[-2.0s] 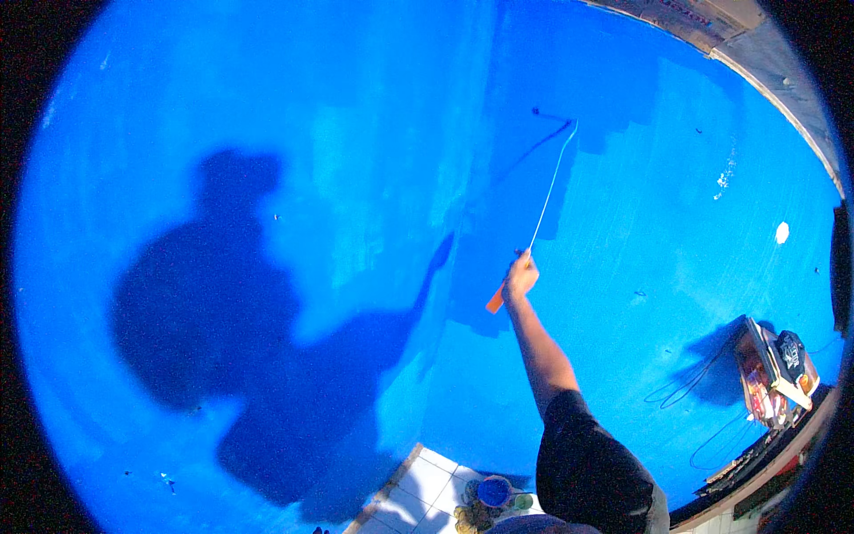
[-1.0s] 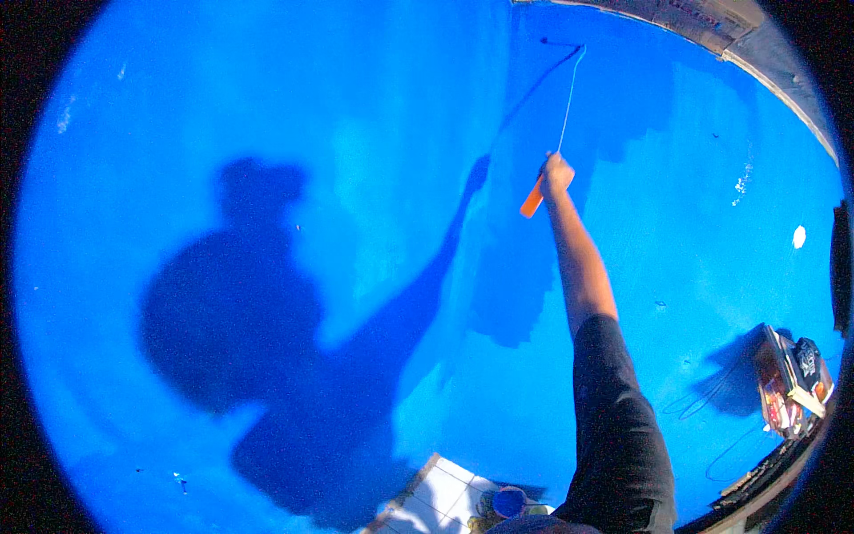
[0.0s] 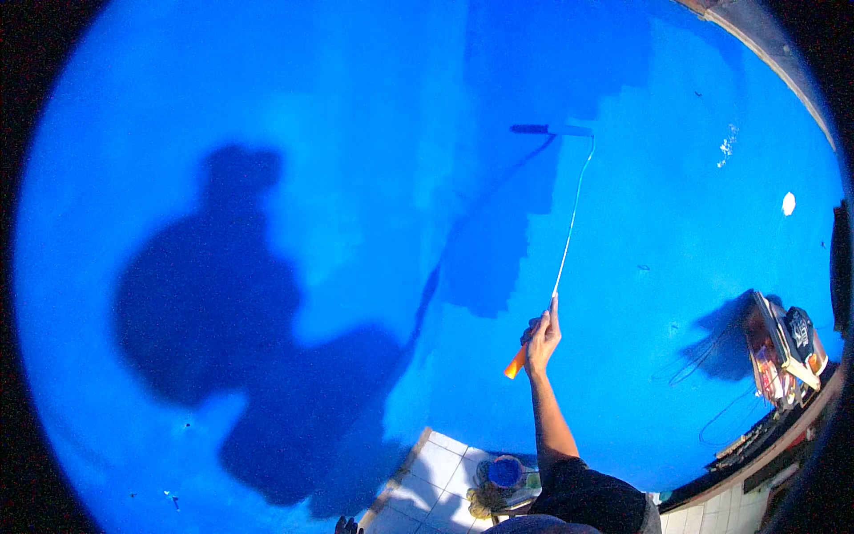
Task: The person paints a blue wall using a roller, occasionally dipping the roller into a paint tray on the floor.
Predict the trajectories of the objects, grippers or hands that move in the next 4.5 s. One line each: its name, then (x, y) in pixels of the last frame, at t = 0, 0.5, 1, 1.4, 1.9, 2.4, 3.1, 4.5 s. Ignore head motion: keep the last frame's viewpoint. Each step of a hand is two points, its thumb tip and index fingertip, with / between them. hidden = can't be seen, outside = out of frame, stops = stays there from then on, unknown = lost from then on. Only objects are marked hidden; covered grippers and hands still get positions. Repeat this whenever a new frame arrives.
long paint roller with orange handle: (567, 247) (567, 201) (547, 283) (556, 230) (545, 287) (539, 312) (529, 314) (521, 289)
left hand: (344, 517)/(343, 508) (344, 511)/(345, 503) (343, 517)/(345, 510) (345, 522)/(350, 517) (343, 526)/(346, 520) (345, 524)/(347, 519) (355, 533)/(358, 529) outside
right hand: (544, 312)/(554, 294) (546, 251)/(561, 232) (521, 337)/(535, 320) (533, 281)/(546, 264) (517, 337)/(530, 324) (514, 362)/(526, 349) (503, 363)/(515, 351) (492, 337)/(503, 326)

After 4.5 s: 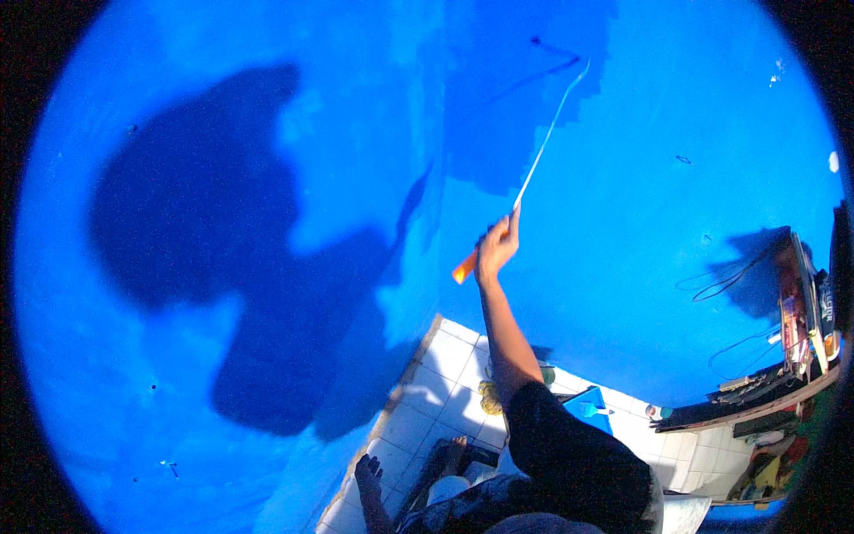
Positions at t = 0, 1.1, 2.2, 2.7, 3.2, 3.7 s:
long paint roller with orange handle: (536, 163) (549, 121) (563, 103) (553, 218) (567, 220) (596, 106)
left hand: (367, 461)/(368, 453) (373, 452)/(366, 441) (368, 451)/(369, 441) (357, 450)/(360, 445) (372, 433)/(373, 424) (363, 426)/(366, 423)
right hand: (500, 220)/(514, 206) (518, 179)/(533, 160) (537, 158)/(550, 141) (525, 274)/(535, 260) (539, 275)/(547, 261) (567, 157)/(579, 142)

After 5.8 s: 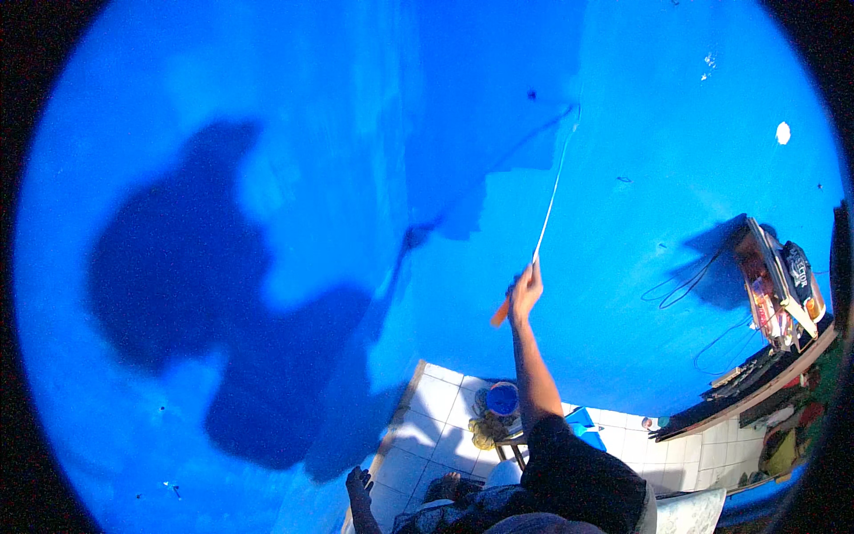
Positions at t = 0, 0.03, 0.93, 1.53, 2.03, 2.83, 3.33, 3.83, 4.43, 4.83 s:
long paint roller with orange handle: (551, 210) (547, 223) (535, 245) (551, 171) (586, 85) (565, 197) (557, 228) (618, 60) (521, 281) (496, 268)
left hand: (356, 469)/(357, 466) (356, 470)/(357, 467) (358, 468)/(361, 466) (356, 463)/(359, 462) (367, 458)/(369, 458) (366, 454)/(367, 454) (364, 452)/(365, 452) (368, 450)/(370, 449) (371, 458)/(373, 458) (363, 473)/(365, 472)
right hand: (527, 266)/(533, 255) (525, 278)/(530, 267) (507, 302)/(516, 292) (526, 225)/(533, 213) (566, 128)/(572, 116) (537, 258)/(544, 246) (531, 282)/(537, 269) (601, 100)/(603, 89) (503, 340)/(508, 327) (475, 322)/(483, 311)

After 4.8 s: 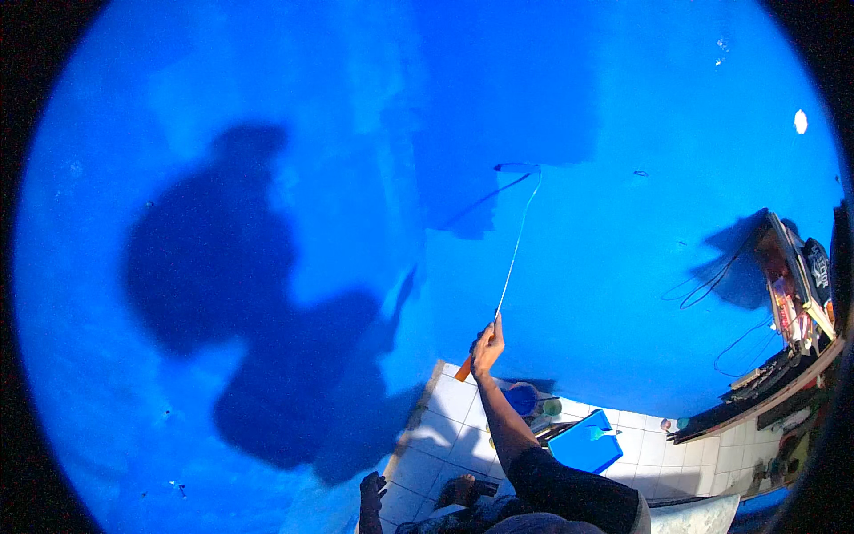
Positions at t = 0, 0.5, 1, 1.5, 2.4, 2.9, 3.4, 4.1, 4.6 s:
long paint roller with orange handle: (511, 267) (515, 174) (549, 128) (551, 405) (561, 497) (539, 503) (567, 491) (569, 480) (581, 477)
left hand: (374, 474)/(376, 473) (376, 477)/(375, 473) (395, 483)/(396, 480) (438, 458)/(438, 460) (395, 460)/(389, 460) (398, 476)/(391, 476) (405, 470)/(399, 471) (397, 476)/(390, 475) (398, 478)/(391, 477)
right hand: (490, 323)/(498, 312) (492, 230)/(501, 217) (534, 153)/(530, 138) (553, 463)/(550, 457) (544, 513)/(547, 508) (522, 510)/(527, 508) (549, 499)/(562, 495) (552, 485)/(563, 485) (564, 481)/(576, 481)

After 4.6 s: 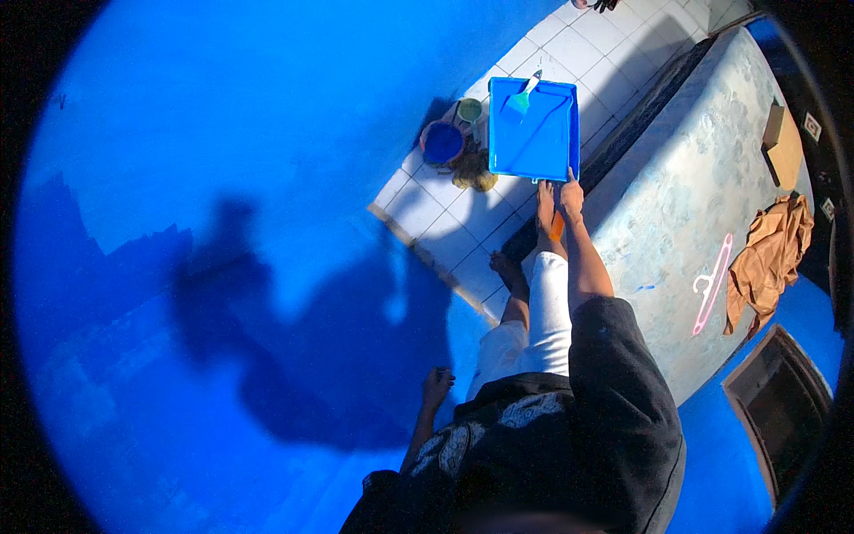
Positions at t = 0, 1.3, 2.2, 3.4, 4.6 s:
left hand: (447, 370)/(446, 370) (464, 371)/(463, 370) (401, 368)/(400, 369) (138, 126)/(143, 160) (149, 112)/(157, 139)
right hand: (559, 185)/(570, 168) (571, 202)/(574, 191) (592, 213)/(590, 204) (605, 87)/(571, 30) unknown

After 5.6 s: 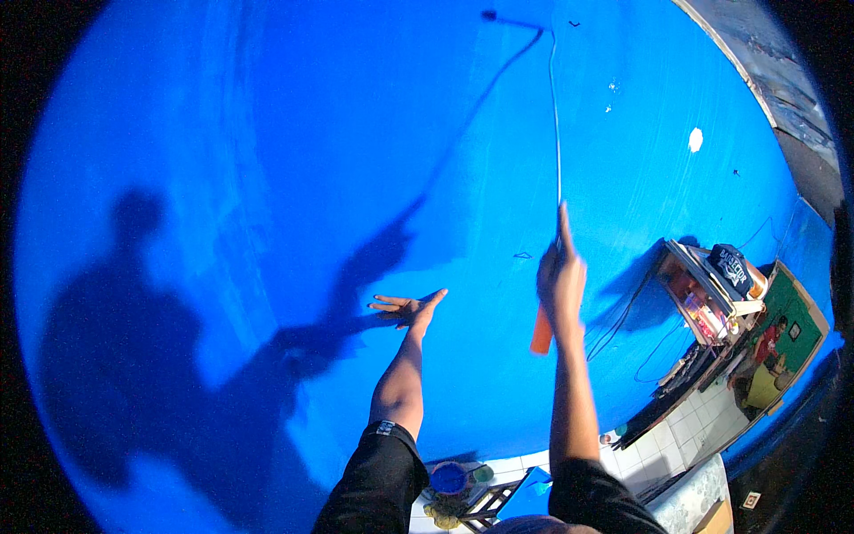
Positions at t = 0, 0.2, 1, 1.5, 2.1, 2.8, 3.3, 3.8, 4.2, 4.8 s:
long paint roller with orange handle: (558, 167) (535, 237) (548, 83) (499, 294) (519, 158) (503, 193) (482, 311) (499, 348) (513, 275) (514, 304)
right hand: (555, 246)/(568, 205) (521, 330)/(542, 289) (541, 142)/(552, 104) (481, 388)/(503, 349) (505, 236)/(524, 193) (493, 271)/(512, 228) (471, 406)/(488, 368) (484, 435)/(500, 404) (487, 366)/(512, 331) (500, 389)/(519, 355)

